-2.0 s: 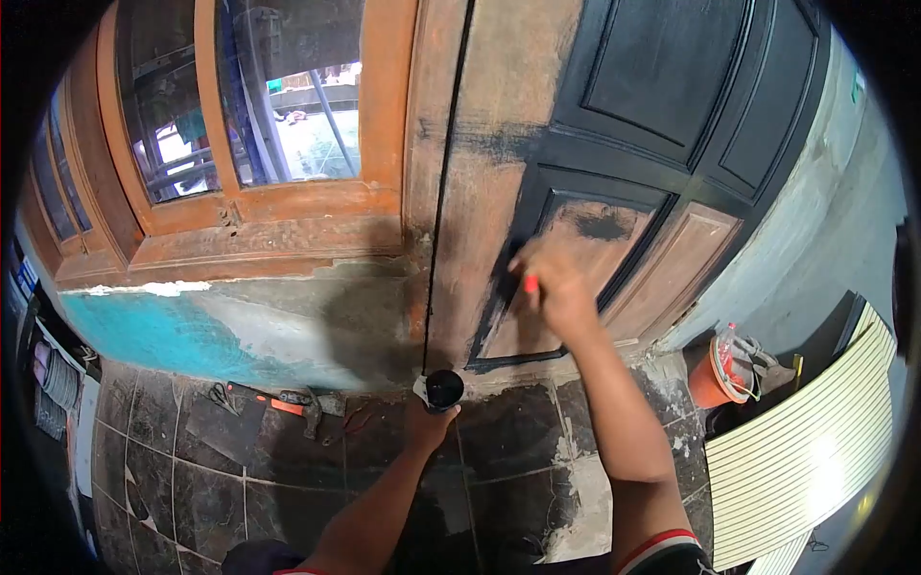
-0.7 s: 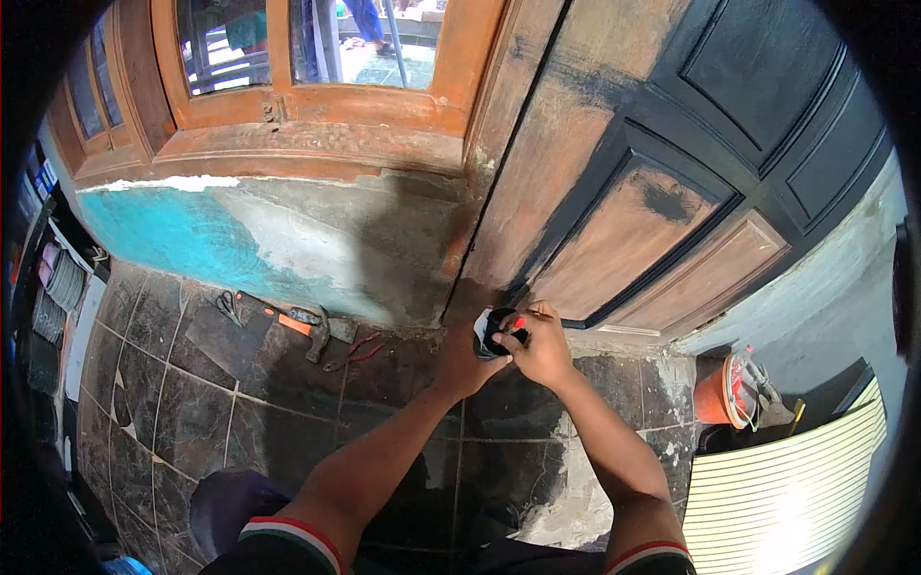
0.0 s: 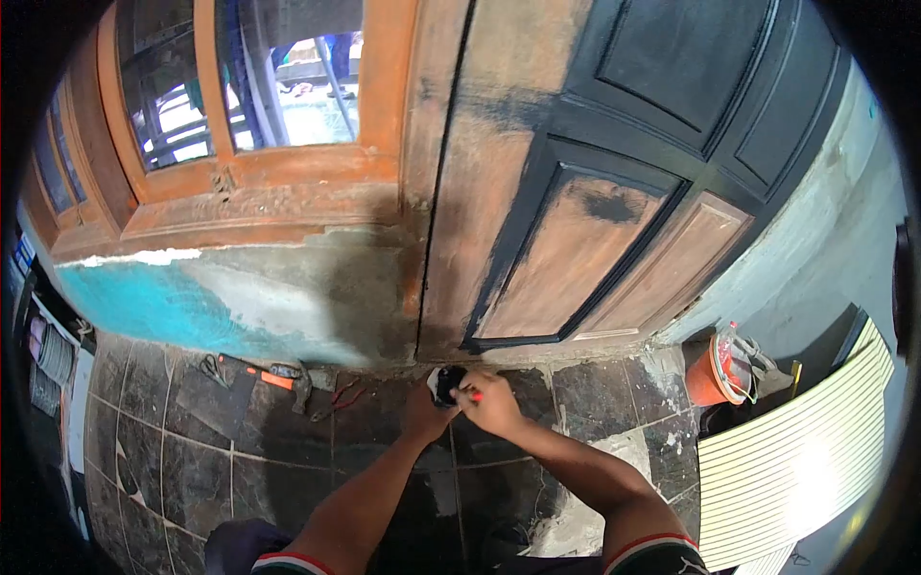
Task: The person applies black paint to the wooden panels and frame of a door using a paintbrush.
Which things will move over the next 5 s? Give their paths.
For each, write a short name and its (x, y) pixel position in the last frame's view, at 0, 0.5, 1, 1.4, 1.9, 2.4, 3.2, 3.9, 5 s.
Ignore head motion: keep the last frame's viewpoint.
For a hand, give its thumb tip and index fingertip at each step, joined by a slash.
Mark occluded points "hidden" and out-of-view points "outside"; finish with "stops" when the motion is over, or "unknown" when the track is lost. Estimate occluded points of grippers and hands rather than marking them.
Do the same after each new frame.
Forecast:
small black paint cup: (448, 384) (431, 407) (466, 358) (474, 321) (458, 332) (457, 336) (458, 353) (448, 357) (432, 357)
paintbrush with red-tipped handle: (465, 391) (450, 414) (493, 375) (520, 331) (529, 291) (534, 260) (549, 247) (512, 296) (494, 309)
left hand: (465, 401)/(444, 373) (451, 421)/(435, 397) (481, 375)/(463, 345) (491, 348)/(463, 300) (473, 355)/(450, 316) (471, 361)/(448, 321) (470, 378)/(445, 338) (466, 380)/(443, 344) (448, 375)/(422, 344)
right hand: (452, 393)/(465, 389) (443, 418)/(445, 410) (485, 377)/(485, 369) (513, 332)/(518, 326) (529, 304)/(526, 284) (535, 286)/(527, 267) (536, 279)/(532, 260) (511, 317)/(508, 305) (484, 331)/(483, 324)

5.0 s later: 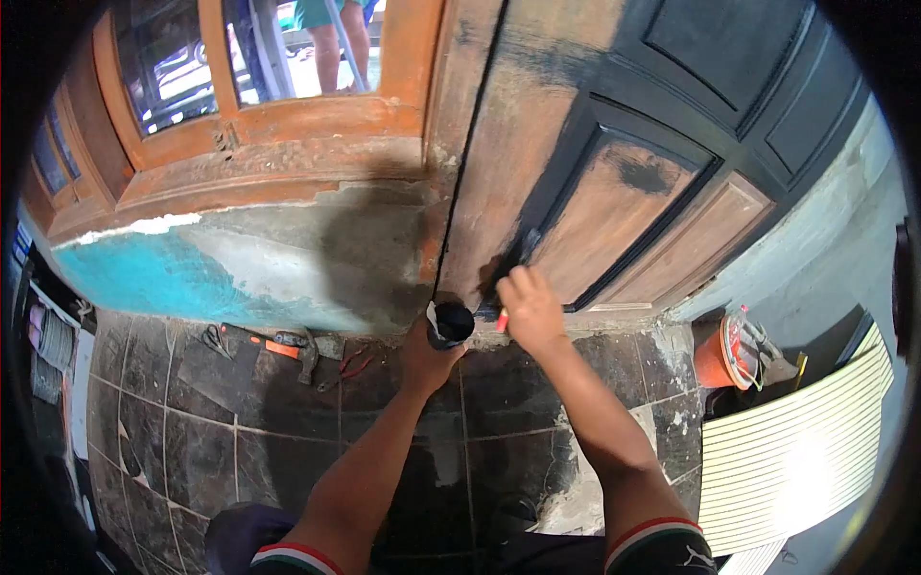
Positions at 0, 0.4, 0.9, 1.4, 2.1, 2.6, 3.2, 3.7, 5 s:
paintbrush with red-tipped handle: (518, 276) (509, 291) (499, 313) (503, 319) (532, 298) (519, 309) (515, 308) (547, 268) (522, 282)
right hand: (507, 299)/(506, 291) (501, 308)/(499, 297) (492, 324)/(494, 320) (494, 337)/(493, 332) (528, 316)/(523, 305) (515, 324)/(510, 317) (509, 323)/(506, 315) (535, 284)/(532, 268) (513, 294)/(511, 284)

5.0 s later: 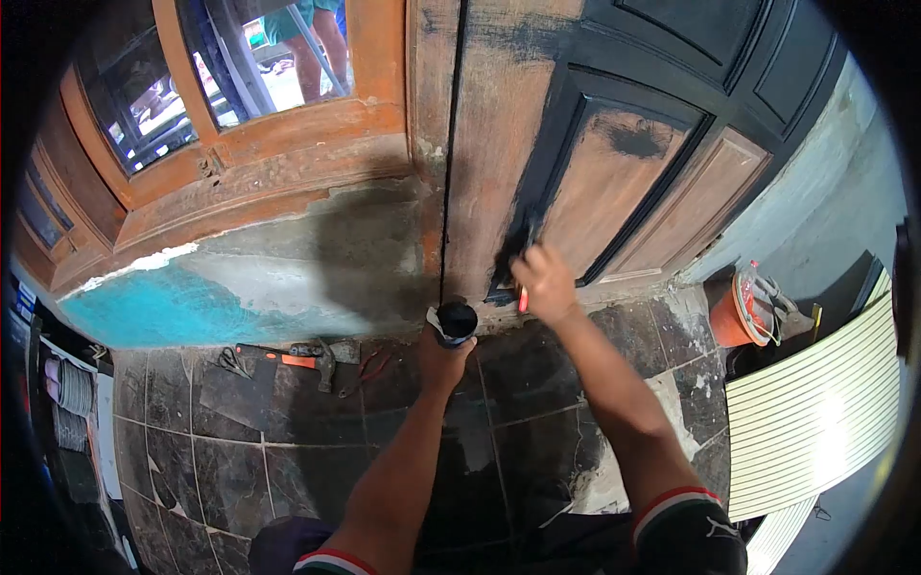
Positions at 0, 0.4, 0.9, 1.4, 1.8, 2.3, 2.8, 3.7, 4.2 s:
paintbrush with red-tipped handle: (527, 263) (501, 317) (537, 299) (474, 336) (500, 330) (497, 322) (494, 317) stops
left hand: (474, 339)/(442, 315) (463, 345)/(431, 322) (465, 347)/(430, 318) (478, 355)/(450, 316) (471, 346)/(442, 320) (459, 353)/(425, 326) (459, 350)/(429, 326) (457, 348)/(429, 324) (463, 344)/(434, 323)
right hand: (520, 276)/(516, 266) (497, 330)/(493, 325) (522, 302)/(530, 297) (475, 342)/(472, 333) (497, 333)/(494, 327) (496, 335)/(492, 327) (490, 331)/(488, 326) (482, 329)/(478, 319) (485, 327)/(481, 319)

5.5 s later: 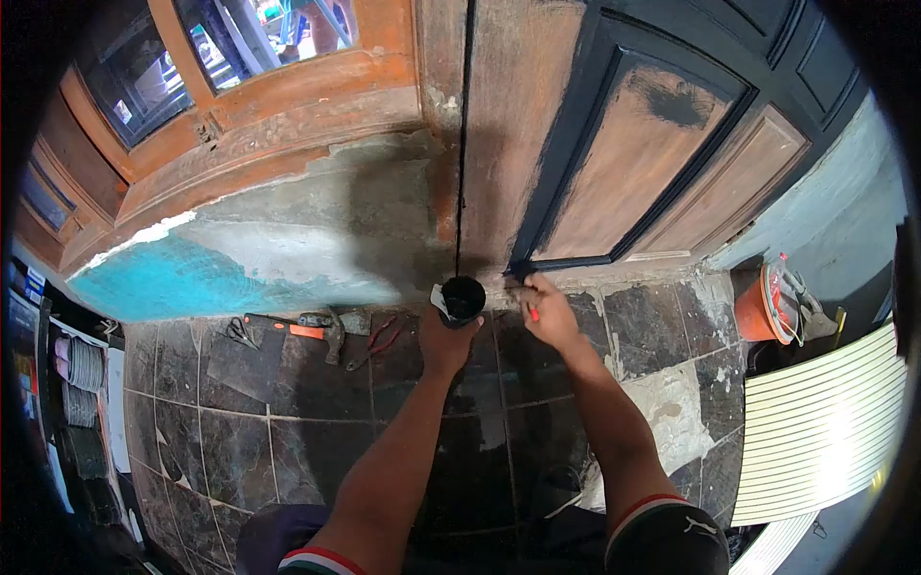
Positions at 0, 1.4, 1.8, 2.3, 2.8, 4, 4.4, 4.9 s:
paintbrush with red-tipped handle: (527, 292) (536, 275) (501, 291) (509, 280) (513, 283) (510, 292) (589, 183) (546, 273)
right hand: (525, 301)/(515, 291) (530, 284)/(526, 270) (503, 299)/(505, 297) (508, 287)/(508, 289) (509, 292)/(510, 295) (508, 302)/(505, 297) (582, 196)/(578, 178) (545, 289)/(536, 282)

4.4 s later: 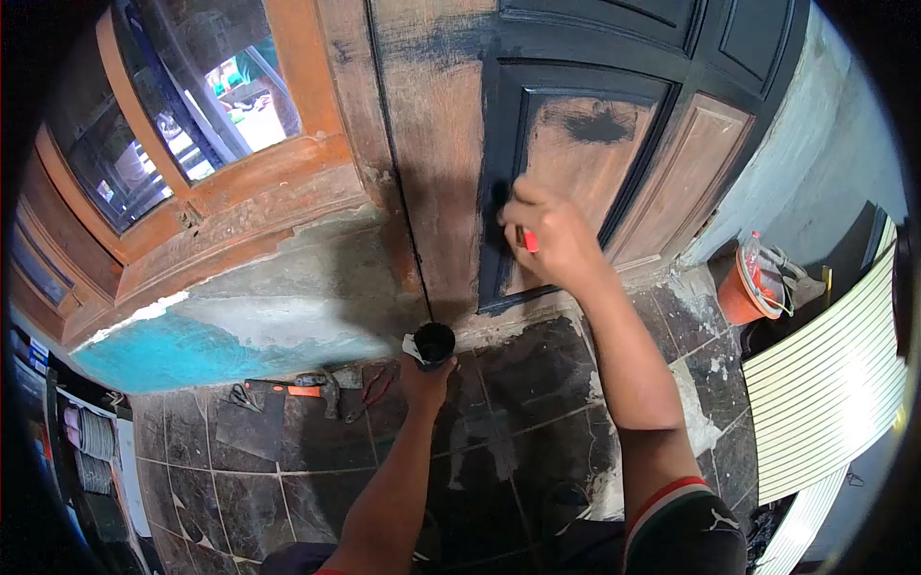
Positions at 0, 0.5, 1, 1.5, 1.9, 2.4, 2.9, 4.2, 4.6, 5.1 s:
small black paint cup: (432, 344) (431, 341) (433, 344) (431, 344) (430, 344) (438, 346) (452, 340) (453, 312) (468, 320) (468, 347)
paintbrush with red-tipped handle: (520, 223) (512, 307) (539, 189) (539, 212) (519, 308) (529, 319) (570, 278) (497, 286) (522, 316) (572, 320)
left hand: (453, 358)/(422, 338) (455, 355)/(421, 333) (456, 360)/(424, 337) (453, 358)/(418, 337) (452, 357)/(420, 337) (459, 360)/(428, 338) (474, 357)/(445, 329) (473, 330)/(441, 304) (488, 339)/(458, 311) (491, 365)/(461, 338)
right hand: (516, 236)/(509, 220) (513, 321)/(503, 317) (522, 199)/(527, 185) (525, 214)/(526, 204) (509, 314)/(509, 309) (514, 316)/(517, 311) (557, 276)/(564, 274) (488, 291)/(490, 287) (516, 314)/(516, 313) (579, 321)/(578, 319)

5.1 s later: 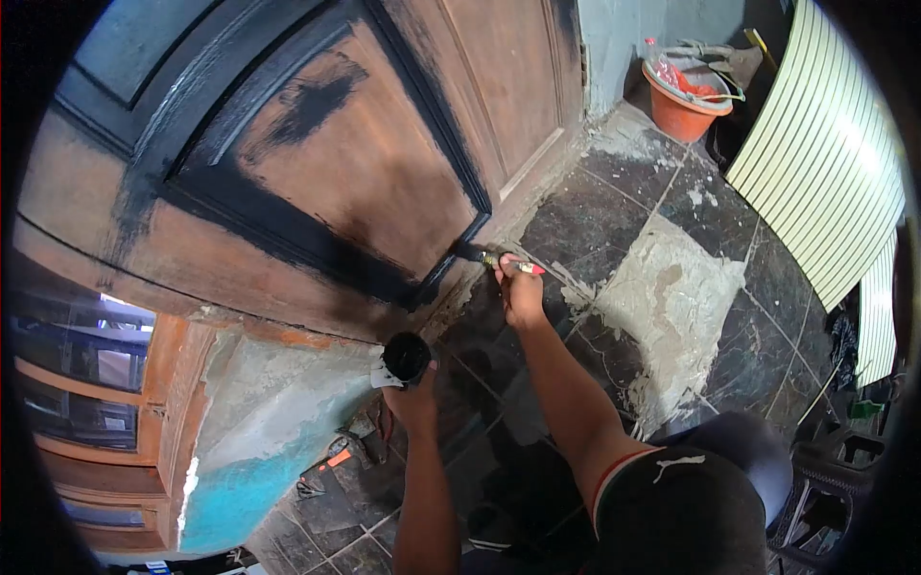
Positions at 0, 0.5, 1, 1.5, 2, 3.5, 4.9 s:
paintbrush with red-tipped handle: (497, 260) (476, 273) (471, 278) (442, 308) (461, 287) (486, 254) (481, 192)
right hand: (503, 258)/(503, 254) (479, 275)/(478, 271) (480, 274)/(479, 271) (446, 303)/(445, 300) (470, 282)/(468, 281) (492, 252)/(491, 249) (472, 193)/(475, 190)

